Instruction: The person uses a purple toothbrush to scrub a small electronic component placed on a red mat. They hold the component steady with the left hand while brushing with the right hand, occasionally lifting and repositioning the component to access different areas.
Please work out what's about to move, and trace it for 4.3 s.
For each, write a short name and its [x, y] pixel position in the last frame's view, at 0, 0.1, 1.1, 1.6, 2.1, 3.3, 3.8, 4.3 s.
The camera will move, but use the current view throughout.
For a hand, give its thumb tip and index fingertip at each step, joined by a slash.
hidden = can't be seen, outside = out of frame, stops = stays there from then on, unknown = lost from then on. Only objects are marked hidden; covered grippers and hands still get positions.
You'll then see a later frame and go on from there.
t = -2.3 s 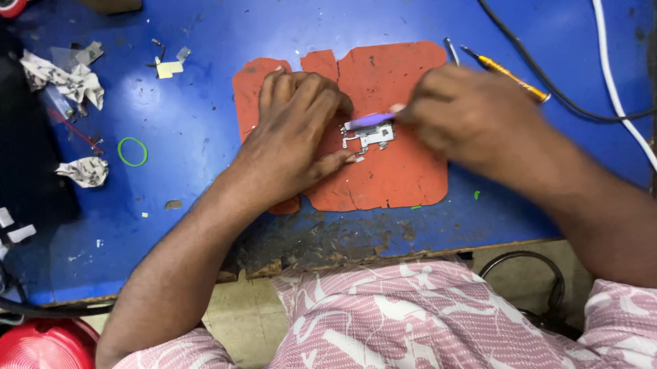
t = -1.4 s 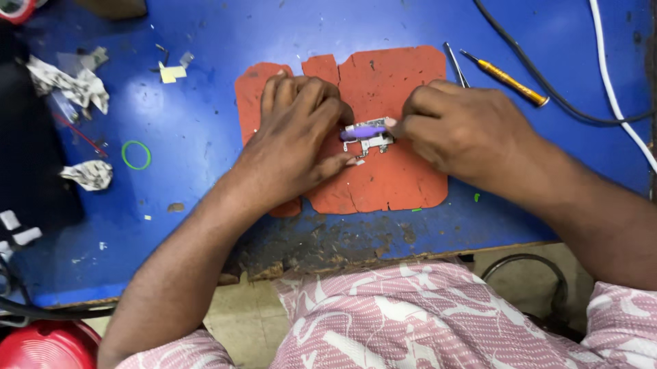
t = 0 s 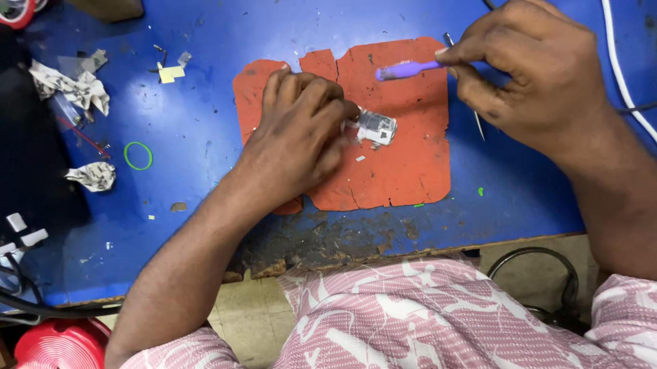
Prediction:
purple toothbrush: [423, 67] [419, 68] [398, 113] [392, 119] [378, 137] [396, 111] [380, 133] [367, 144]
small silver circuit board: [374, 127] [374, 124] [365, 143] [367, 144] [365, 143] [367, 142] [367, 144] [361, 147]
left hand: [340, 143]/[350, 114] [338, 119]/[353, 93] [340, 160]/[364, 107] [333, 158]/[368, 110] [337, 155]/[369, 106] [332, 146]/[368, 107] stops
right hand: [471, 74]/[466, 69] [468, 69]/[459, 63] [433, 93]/[422, 94] [431, 110]/[411, 104] [424, 122]/[407, 119] [430, 106]/[411, 99] [428, 138]/[399, 121] [412, 127]/[402, 125]

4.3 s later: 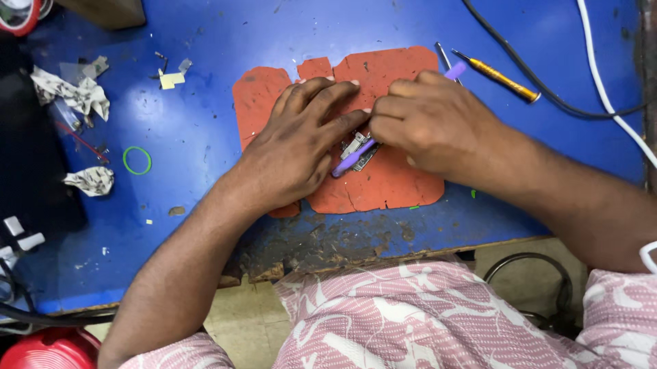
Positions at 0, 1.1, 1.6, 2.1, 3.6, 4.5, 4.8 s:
purple toothbrush: [364, 148] [366, 145] [393, 115] [393, 122] [388, 124] stops
right hand: [408, 131]/[399, 129] [419, 140]/[399, 130] [427, 128]/[417, 110] [434, 138]/[415, 117] [424, 133]/[410, 118] [423, 140]/[402, 121] [425, 139]/[408, 122]

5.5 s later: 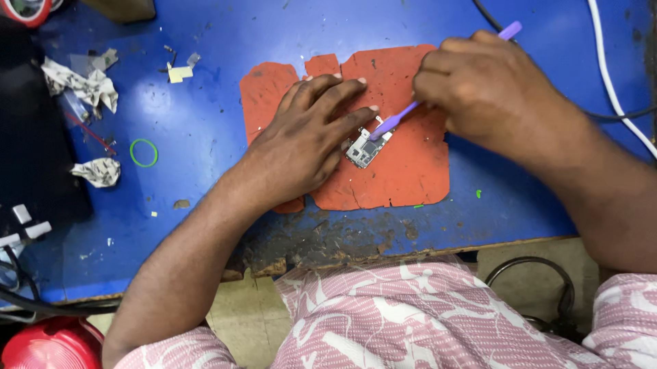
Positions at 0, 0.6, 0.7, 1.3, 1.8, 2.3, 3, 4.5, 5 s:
purple toothbrush: [404, 112] [401, 113] [384, 135] [382, 135] [403, 110] [407, 113] [411, 112] [400, 114] [383, 138]
left hand: [335, 153]/[368, 113] [339, 147]/[369, 112] [342, 143]/[371, 110] [344, 142]/[372, 109] [338, 149]/[370, 111] [343, 144]/[370, 110] [344, 144]/[369, 111] [332, 150]/[369, 106] [337, 145]/[369, 105]
right hand: [435, 108]/[427, 100] [431, 110]/[417, 102] [432, 136]/[414, 122] [431, 125]/[406, 115] [434, 108]/[424, 98] [437, 104]/[427, 98] [433, 106]/[422, 93] [430, 116]/[414, 105] [433, 125]/[412, 117]

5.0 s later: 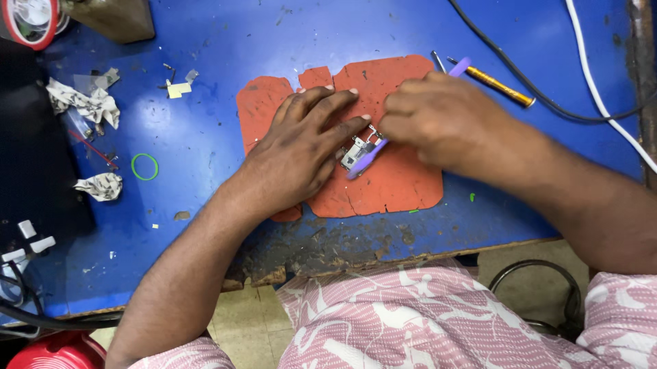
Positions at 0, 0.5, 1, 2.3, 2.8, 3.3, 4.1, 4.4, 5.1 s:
purple toothbrush: [378, 149] [388, 128] [394, 126] [395, 118] [376, 148] [381, 137] [393, 123] [393, 121] [397, 119]
right hand: [425, 135]/[404, 128] [429, 139]/[416, 124] [425, 130]/[415, 118] [420, 120]/[406, 108] [421, 149]/[395, 130] [422, 142]/[411, 126] [417, 123]/[406, 113] [420, 128]/[408, 114] [417, 132]/[408, 119]

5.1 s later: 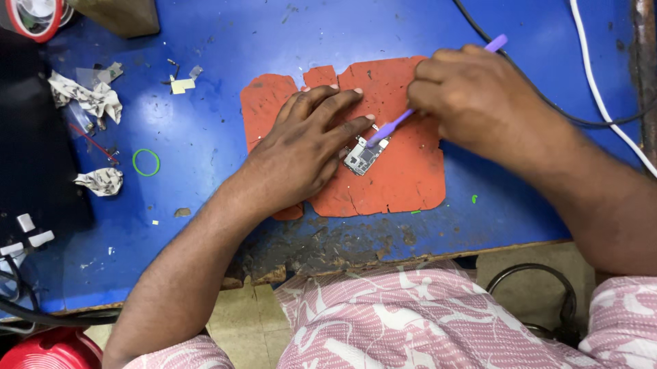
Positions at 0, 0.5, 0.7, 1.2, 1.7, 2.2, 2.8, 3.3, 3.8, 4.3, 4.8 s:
purple toothbrush: [400, 120] [388, 136] [378, 148] [400, 123] [382, 147] [390, 131] [386, 135] [387, 136] [386, 139] [396, 126] [378, 151]
right hand: [420, 134]/[412, 120] [421, 142]/[411, 127] [424, 136]/[406, 129] [423, 121]/[415, 113] [428, 145]/[408, 131] [431, 137]/[418, 121] [418, 140]/[409, 127] [422, 143]/[407, 127] [426, 141]/[415, 127] [423, 130]/[413, 119] [411, 132]/[397, 125]

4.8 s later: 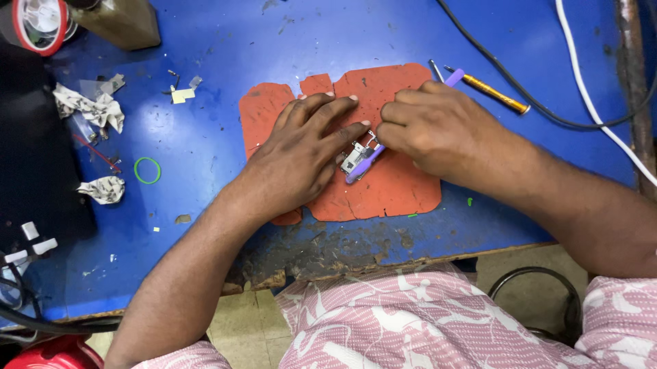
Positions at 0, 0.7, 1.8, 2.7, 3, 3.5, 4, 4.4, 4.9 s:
purple toothbrush: [376, 154] [382, 146] [382, 140] [386, 134] [389, 131] [383, 140] [379, 146] [379, 146] [386, 135]
right hand: [407, 136]/[394, 128] [418, 148]/[400, 135] [420, 142]/[409, 131] [415, 140]/[409, 129] [418, 137]/[407, 124] [419, 143]/[406, 132] [421, 141]/[406, 134] [422, 140]/[409, 134] [419, 140]/[410, 127]

